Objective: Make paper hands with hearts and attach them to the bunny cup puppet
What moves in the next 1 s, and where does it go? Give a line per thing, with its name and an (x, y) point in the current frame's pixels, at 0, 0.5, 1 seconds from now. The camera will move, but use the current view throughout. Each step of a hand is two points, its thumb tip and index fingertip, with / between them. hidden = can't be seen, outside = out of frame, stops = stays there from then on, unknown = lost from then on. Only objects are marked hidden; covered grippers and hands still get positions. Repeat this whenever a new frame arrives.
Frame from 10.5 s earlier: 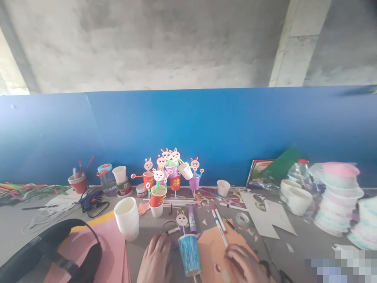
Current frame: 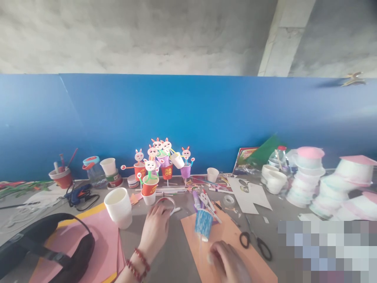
blue bunny cup puppet: (204, 222) (205, 224) (174, 226)
left hand: (163, 217)/(173, 215) (198, 221)/(189, 203) (170, 224)/(159, 206)

